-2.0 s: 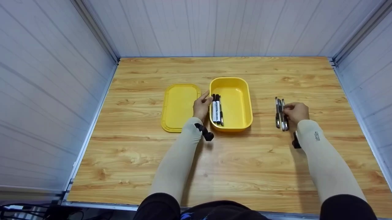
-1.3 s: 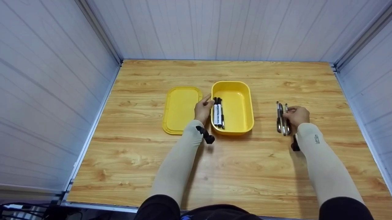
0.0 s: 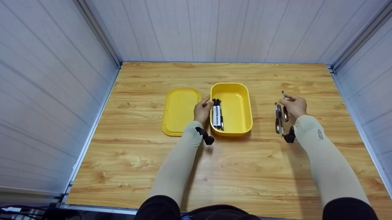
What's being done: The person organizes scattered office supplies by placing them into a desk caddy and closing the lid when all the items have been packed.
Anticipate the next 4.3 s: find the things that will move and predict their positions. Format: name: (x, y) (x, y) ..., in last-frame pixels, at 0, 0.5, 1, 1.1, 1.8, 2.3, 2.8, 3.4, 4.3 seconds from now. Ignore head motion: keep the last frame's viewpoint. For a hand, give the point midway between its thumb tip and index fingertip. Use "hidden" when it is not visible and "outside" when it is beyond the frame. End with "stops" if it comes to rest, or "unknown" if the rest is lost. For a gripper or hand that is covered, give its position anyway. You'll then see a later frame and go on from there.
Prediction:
clear gel pen with black cap: (285, 106) (280, 104) (279, 104) (278, 104) (276, 104) (273, 105) (269, 105) (264, 105) (259, 106)
right hand: (280, 97) (277, 95) (276, 95) (275, 95) (274, 94) (270, 94) (266, 95) (262, 95) (257, 95)

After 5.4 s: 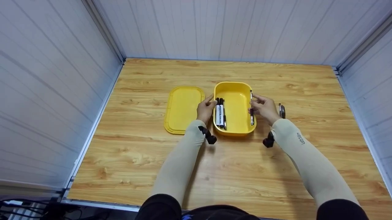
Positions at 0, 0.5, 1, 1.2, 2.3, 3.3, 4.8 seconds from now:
clear gel pen with black cap: (252, 108) (250, 107) (249, 107) (247, 107) (237, 108) (231, 112) (228, 114)
right hand: (250, 97) (248, 96) (247, 96) (245, 97) (236, 97) (229, 103) (224, 108)

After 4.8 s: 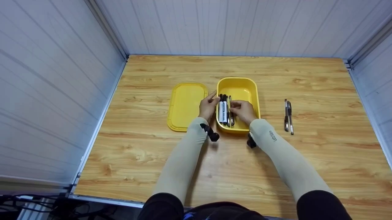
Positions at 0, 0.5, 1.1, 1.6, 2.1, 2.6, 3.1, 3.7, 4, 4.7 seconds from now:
right hand: (228, 104) (227, 105) (225, 105) (227, 104) (235, 96) (250, 91) (266, 93) (286, 98) (285, 102) (282, 105)

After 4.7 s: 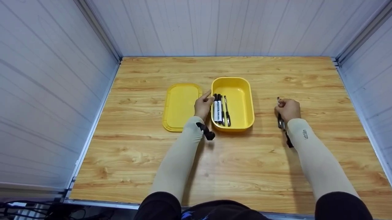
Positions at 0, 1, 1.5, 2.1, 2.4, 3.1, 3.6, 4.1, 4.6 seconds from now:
clear gel pen with black cap: (279, 112) (277, 112) (276, 112) (273, 111) (272, 110) (264, 103) (260, 101) (258, 99) (256, 97)
right hand: (275, 103) (273, 104) (273, 104) (270, 102) (269, 100) (262, 93) (259, 90) (258, 88) (256, 87)

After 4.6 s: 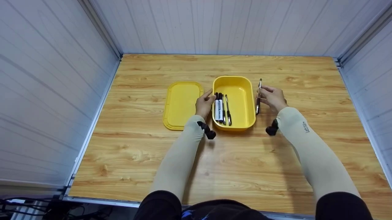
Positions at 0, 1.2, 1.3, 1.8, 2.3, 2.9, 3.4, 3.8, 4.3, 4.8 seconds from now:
clear gel pen with black cap: (258, 97) (250, 100) (250, 100) (248, 101) (246, 101) (244, 102) (241, 103) (241, 103) stops
right hand: (258, 86) (248, 89) (248, 90) (247, 91) (245, 91) (243, 92) (238, 94) (238, 94) (237, 93) (235, 95)

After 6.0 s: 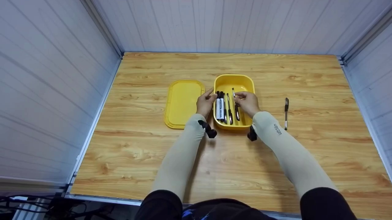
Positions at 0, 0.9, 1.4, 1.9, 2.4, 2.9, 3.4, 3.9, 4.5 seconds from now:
right hand: (232, 95) (231, 98) (231, 101) (229, 102) (229, 102) (228, 95) (246, 87) (265, 89) (290, 95)

